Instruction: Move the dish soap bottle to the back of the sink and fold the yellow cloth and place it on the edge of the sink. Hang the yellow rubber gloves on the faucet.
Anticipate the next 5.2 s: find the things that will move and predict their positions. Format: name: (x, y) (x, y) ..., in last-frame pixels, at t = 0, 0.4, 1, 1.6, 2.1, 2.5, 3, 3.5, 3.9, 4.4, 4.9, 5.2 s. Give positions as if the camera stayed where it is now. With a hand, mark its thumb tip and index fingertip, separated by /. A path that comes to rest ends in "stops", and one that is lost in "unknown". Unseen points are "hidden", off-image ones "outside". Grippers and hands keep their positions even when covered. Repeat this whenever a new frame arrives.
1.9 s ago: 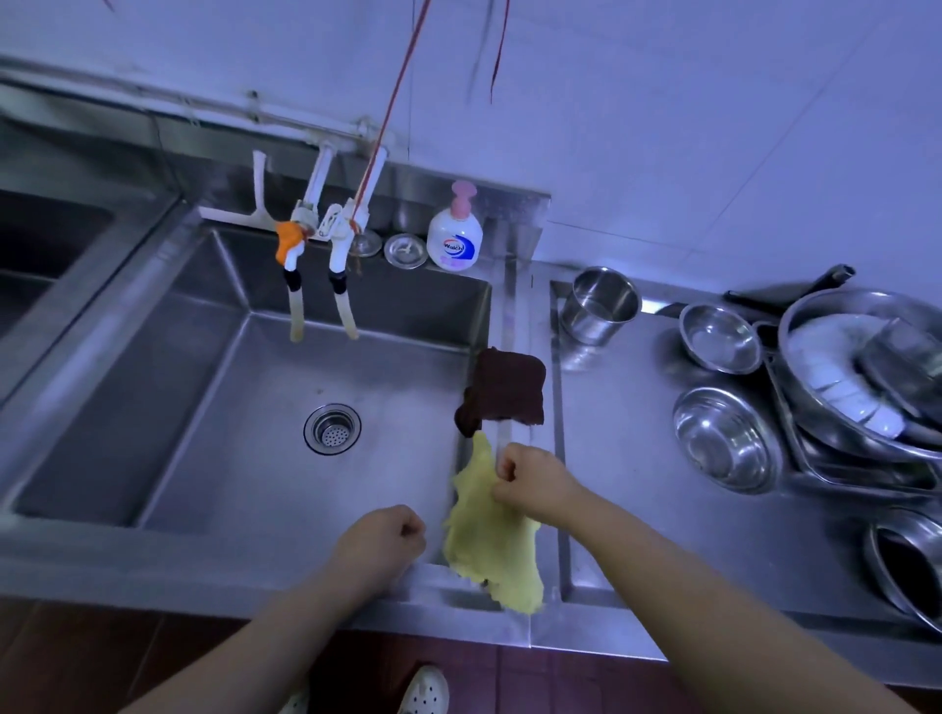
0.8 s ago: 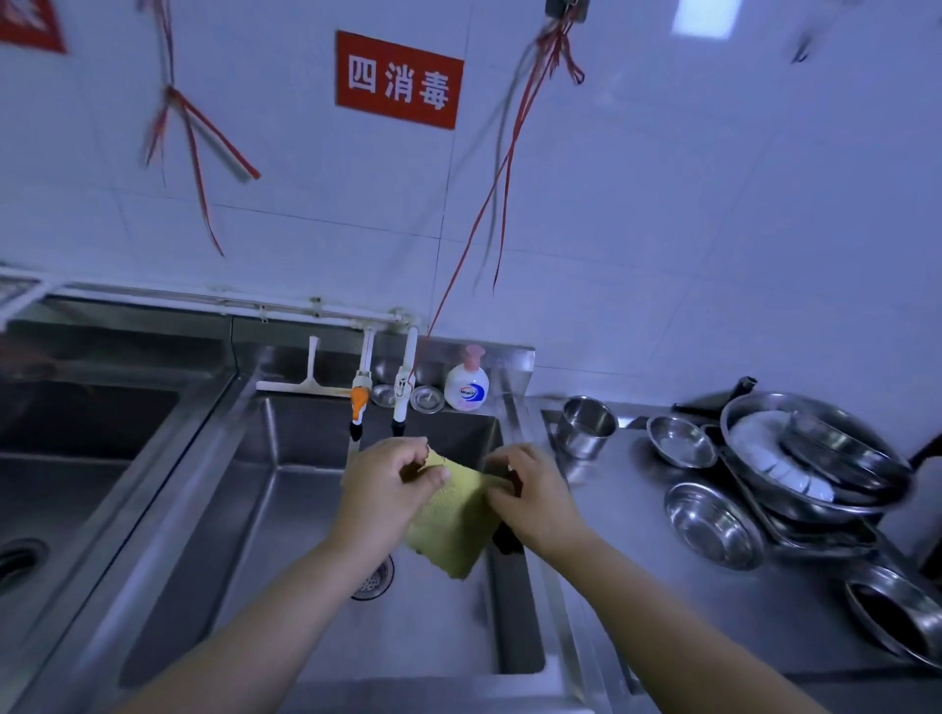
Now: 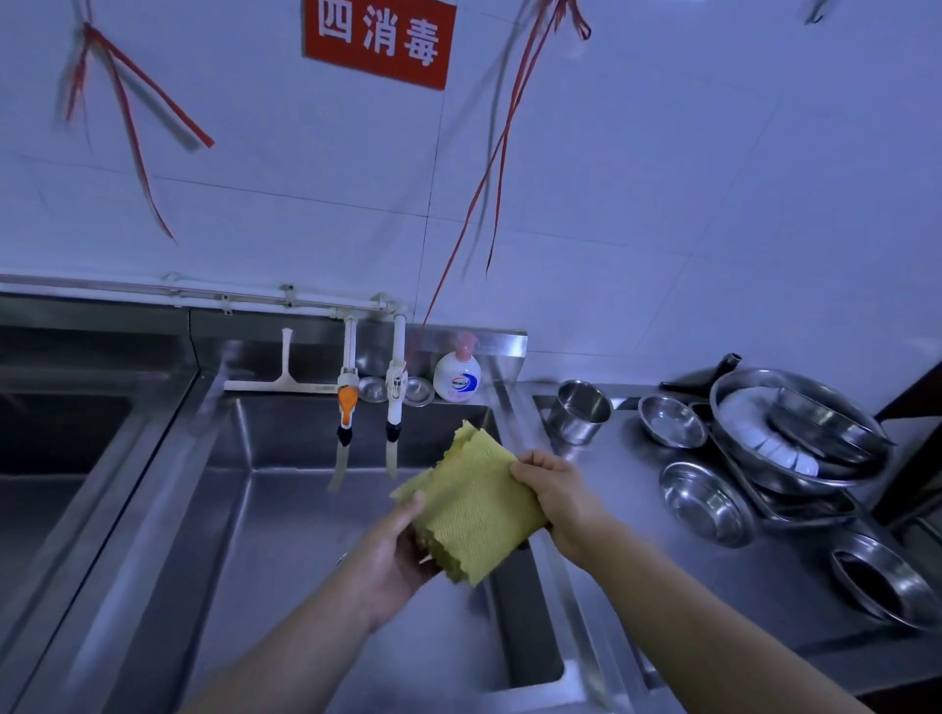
yellow cloth: (473, 504) (507, 480) (511, 428) (513, 426) (516, 436) stops
left hand: (430, 497)/(448, 495) (488, 485)/(468, 462) (498, 440)/(503, 424) (489, 440)/(492, 421) (422, 490)/(426, 476) (105, 666)/(118, 646) unknown
right hand: (507, 469)/(508, 478) (535, 459)/(532, 462) (539, 423)/(532, 409) (543, 431)/(538, 418) (459, 463)/(453, 461) (264, 578)/(267, 596) outside unknown

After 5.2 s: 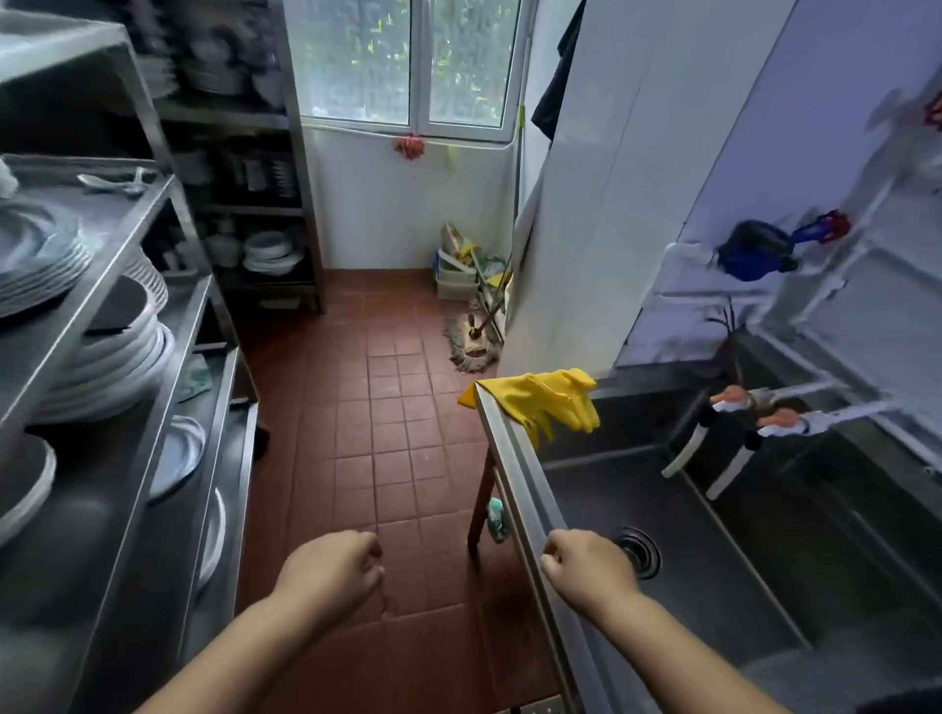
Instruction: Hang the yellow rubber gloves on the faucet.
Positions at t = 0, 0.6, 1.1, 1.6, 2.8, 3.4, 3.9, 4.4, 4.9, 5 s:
yellow rubber glove: (523, 403) (523, 403) (523, 403) (508, 404) (510, 376) (563, 412) (551, 627) outside outside outside
yellow rubber glove: (568, 393) (568, 393) (568, 393) (568, 393) (566, 379) (604, 495) outside outside hidden hidden
left hand: (386, 558)/(384, 542) (432, 375)/(438, 375) (499, 361)/(510, 358) (524, 370)/(535, 373) (529, 344)/(537, 358) (578, 390)/(586, 387) (570, 618)/(575, 651) outside unknown
right hand: (544, 546)/(545, 550) (535, 410)/(535, 418) (548, 379)/(547, 384) (546, 383)/(550, 383) (585, 377)/(585, 379) (647, 490)/(643, 488) outside outside unknown

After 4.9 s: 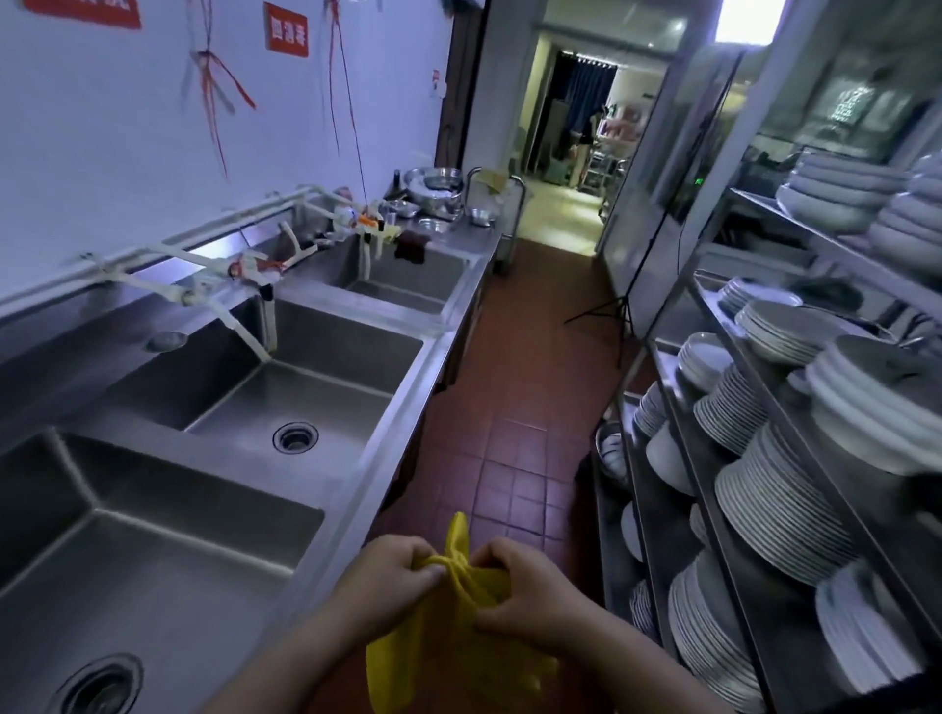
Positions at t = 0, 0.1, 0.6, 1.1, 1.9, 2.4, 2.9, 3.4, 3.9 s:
yellow rubber glove: (400, 636) (393, 605) (501, 437) (505, 333) (464, 264) (461, 235) (415, 193) (369, 167) (369, 184)
yellow rubber glove: (493, 640) (472, 571) (521, 434) (520, 320) (477, 257) (473, 225) (430, 189) (381, 162) (374, 173)
left hand: (446, 566)/(440, 580) (450, 526)/(442, 539) (497, 416)/(508, 385) (502, 309)/(503, 308) (472, 236)/(473, 238) (458, 225)/(453, 223) (395, 178)/(395, 179) (339, 139)/(343, 141) (347, 170)/(344, 167)
right hand: (471, 618)/(469, 578) (482, 563)/(472, 538) (529, 411)/(510, 405) (532, 315)/(520, 297) (488, 258)/(491, 253) (483, 217)/(478, 214) (436, 187)/(434, 183) (385, 160)/(387, 158) (379, 175)/(381, 172)

